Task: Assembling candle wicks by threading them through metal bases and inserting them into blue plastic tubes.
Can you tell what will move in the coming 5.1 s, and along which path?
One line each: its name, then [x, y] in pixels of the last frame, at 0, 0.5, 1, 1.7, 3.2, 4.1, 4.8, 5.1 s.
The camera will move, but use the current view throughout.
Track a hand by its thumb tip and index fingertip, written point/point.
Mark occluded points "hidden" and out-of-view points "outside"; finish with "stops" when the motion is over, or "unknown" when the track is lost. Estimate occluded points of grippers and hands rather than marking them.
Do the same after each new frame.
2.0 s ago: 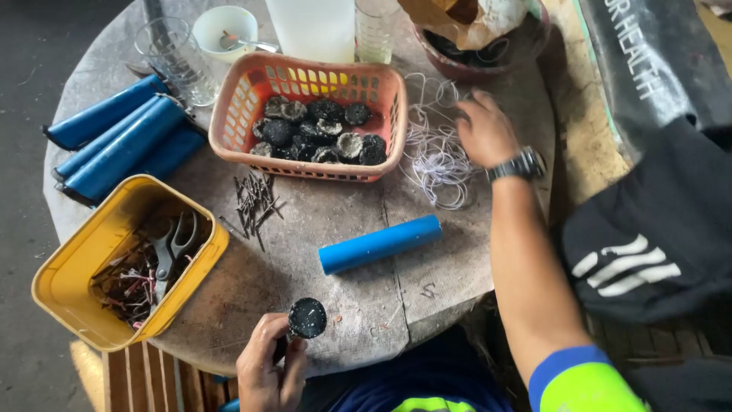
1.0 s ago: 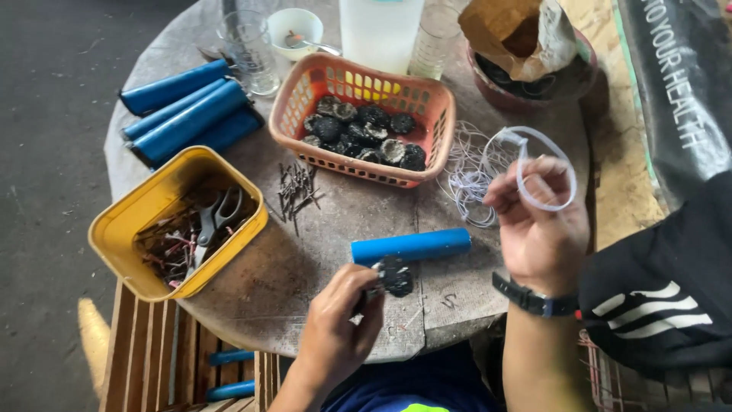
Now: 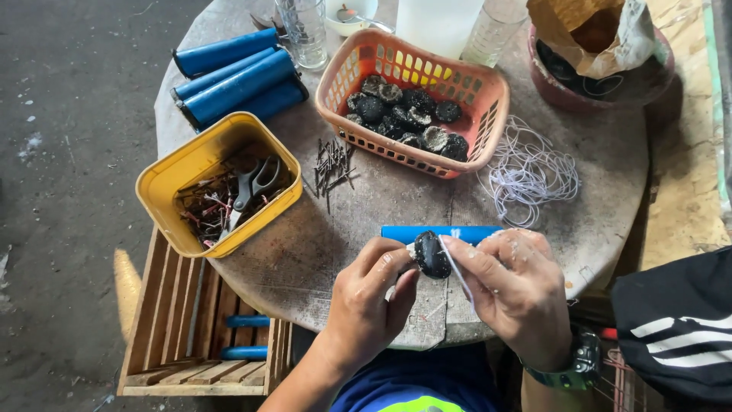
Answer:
black round cap: [431, 254] [405, 254] [336, 239] [371, 260] [442, 264] [463, 267] [468, 265] [468, 261]
white string loop: [456, 265] [431, 255] [408, 237] [420, 261] hidden hidden hidden hidden
left hand: [412, 269]/[415, 257] [391, 269]/[391, 254] [347, 264]/[333, 252] [369, 270]/[375, 270] [344, 253]/[340, 255] [331, 182]/[335, 183] [332, 187]/[334, 187] [325, 190]/[330, 186]
right hand: [458, 257]/[446, 240] [457, 259]/[448, 242] [485, 256]/[481, 245] [515, 249]/[515, 238] [452, 270]/[455, 263] [475, 277]/[476, 266] [480, 269]/[482, 260] [479, 266]/[482, 257]

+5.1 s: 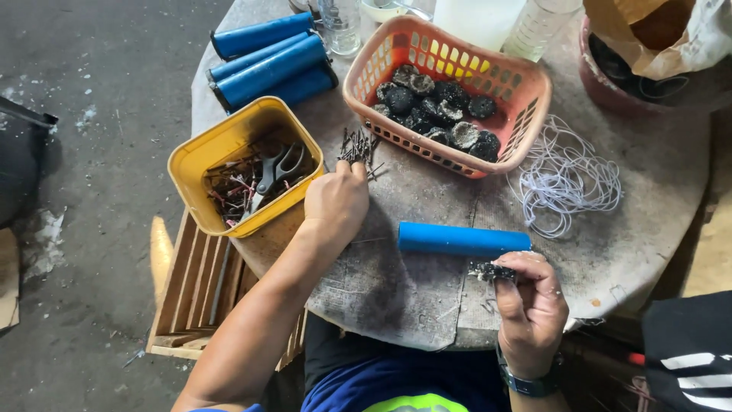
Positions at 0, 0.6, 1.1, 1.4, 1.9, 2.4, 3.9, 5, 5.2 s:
black round cap: [491, 271] [494, 261] [485, 257] [477, 261] [476, 261] [479, 267] [338, 270] [369, 240] [378, 242]
white string loop: hidden [501, 274] [492, 270] [479, 273] [476, 276] [481, 282] [409, 279] [421, 271] [429, 284]
blue plastic tube: [464, 240] [464, 240] [464, 240] [464, 240] [464, 240] [464, 240] [464, 240] [446, 259] [441, 274]
left hand: [350, 183]/[355, 179] [392, 194]/[387, 195] [449, 271]/[443, 276] [454, 270]/[449, 273] [456, 275]/[448, 280] [461, 281]/[455, 282] [323, 272]/[340, 282] [345, 249]/[365, 239] [355, 247]/[371, 246]
right hand: [501, 278]/[506, 269] [509, 262]/[509, 252] [501, 262]/[510, 252] [487, 269]/[490, 248] [493, 271]/[491, 254] [496, 275]/[495, 263] [480, 287]/[465, 275] [450, 271]/[459, 236] [437, 293]/[446, 253]

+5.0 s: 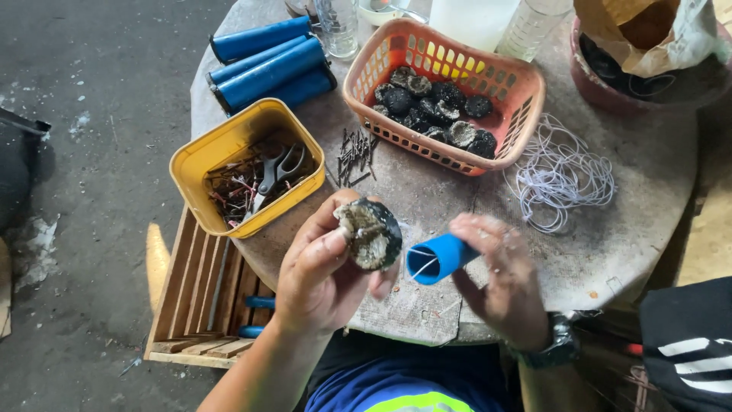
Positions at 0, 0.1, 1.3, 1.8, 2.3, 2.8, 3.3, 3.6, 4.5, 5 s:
black round cap: [371, 233] [379, 235] [452, 291] [475, 258] [472, 256] [493, 250] [496, 240] [496, 250] [493, 249] [558, 222]
white string loop: [421, 262] [429, 274] [496, 254] [511, 267] [506, 252] hidden hidden hidden hidden hidden
blue plastic tube: [444, 255] [439, 269] [489, 253] [512, 246] [505, 246] [513, 245] [473, 270] [476, 276] [463, 272] [488, 248]
small dark nail: [368, 231] [377, 232] [455, 292] [480, 256] [476, 253] [498, 246] [499, 234] [500, 246] [497, 249] hidden
left hand: [347, 242]/[366, 233] [358, 239]/[372, 239] [432, 278]/[426, 293] [449, 244]/[439, 262] [448, 243]/[435, 265] [469, 234]/[458, 266] [476, 224]/[459, 254] [475, 238]/[453, 271] [475, 240]/[437, 258] [455, 238]/[436, 244]
right hand: [447, 266]/[455, 232] [436, 288]/[444, 248] [482, 276]/[500, 230] [487, 279]/[498, 264] [499, 285]/[505, 234] [493, 281]/[493, 258] [480, 275]/[504, 254] [492, 280]/[514, 247] [479, 284]/[517, 241] [535, 253]/[564, 224]

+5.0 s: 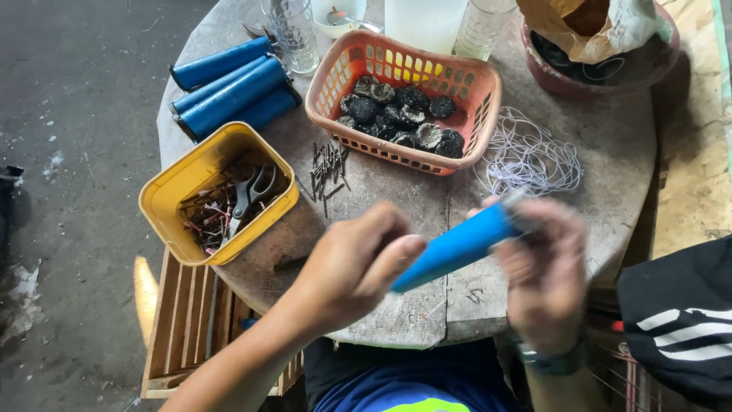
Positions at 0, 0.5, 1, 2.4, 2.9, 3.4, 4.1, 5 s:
black round cap: [517, 214] [503, 174] [529, 179] [505, 198] hidden hidden hidden hidden
blue plastic tube: [455, 247] [507, 238] [493, 235] [465, 248] [437, 253] [431, 272] [450, 288] [443, 298]
left hand: [419, 242]/[404, 249] [417, 339]/[424, 295] [418, 275]/[435, 233] [418, 275]/[408, 271] [420, 233]/[417, 233] [428, 248]/[414, 249] [436, 270]/[436, 262] [437, 295]/[427, 287]
right hand: [499, 247]/[523, 215] [530, 200]/[480, 181] [543, 196]/[509, 182] [519, 212]/[497, 203] [463, 294]/[483, 231] [429, 296]/[444, 255] [477, 284]/[458, 263] [458, 299]/[441, 301]

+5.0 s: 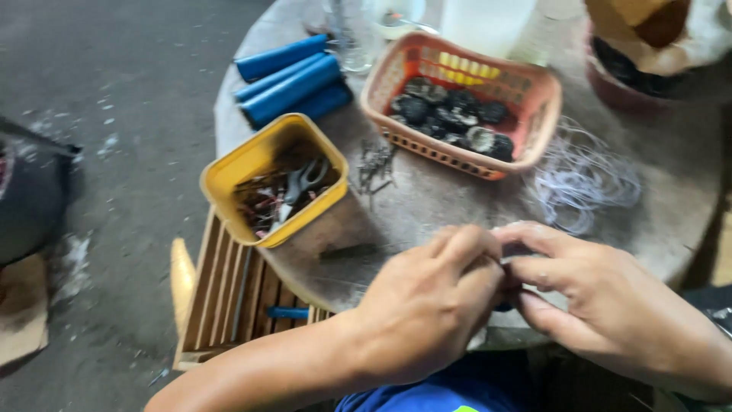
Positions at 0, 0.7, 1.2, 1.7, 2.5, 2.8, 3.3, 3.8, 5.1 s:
blue plastic tube: [503, 295] [487, 284] [492, 284] [484, 285] [479, 298] [478, 286] [489, 290] [520, 311] hidden
left hand: [503, 289]/[491, 282] [340, 200]/[340, 185] [265, 165]/[265, 178] [267, 174]/[273, 174] [253, 177]/[257, 172] [267, 135]/[247, 138] [484, 320]/[478, 310] [515, 309]/[489, 304] [519, 297]/[505, 294]
right hand: [516, 299]/[496, 300] [521, 310]/[526, 308] [532, 314]/[534, 310] [521, 311]/[521, 313] [524, 325]/[517, 327] [517, 295]/[512, 285] [520, 294]/[510, 287] [526, 294]/[518, 282] [532, 284]/[527, 278]

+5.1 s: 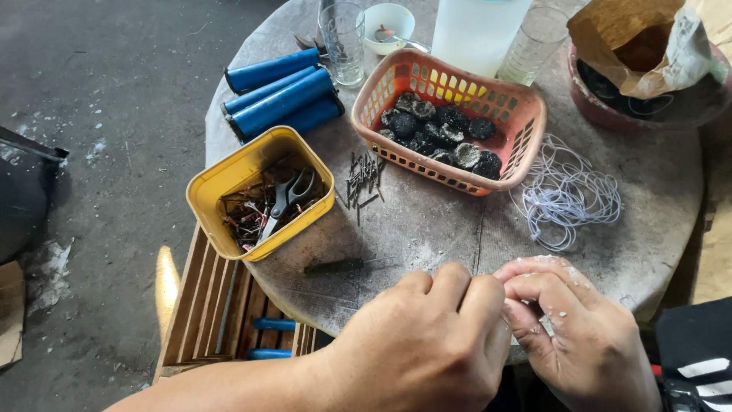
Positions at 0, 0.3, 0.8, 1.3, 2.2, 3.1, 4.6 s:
blue plastic tube: hidden hidden hidden [500, 297] [471, 303] [447, 289] hidden
left hand: [495, 315]/[482, 311] [497, 314]/[481, 309] [494, 311]/[478, 313] [490, 309]/[472, 321] [444, 312]/[442, 308] [435, 282]/[416, 305] [419, 305]/[421, 318]
right hand: [510, 300]/[506, 295] [511, 300]/[506, 291] [511, 297]/[506, 292] [510, 294]/[507, 292] [479, 293]/[479, 291] [491, 290]/[463, 273] [509, 296]/[497, 300]

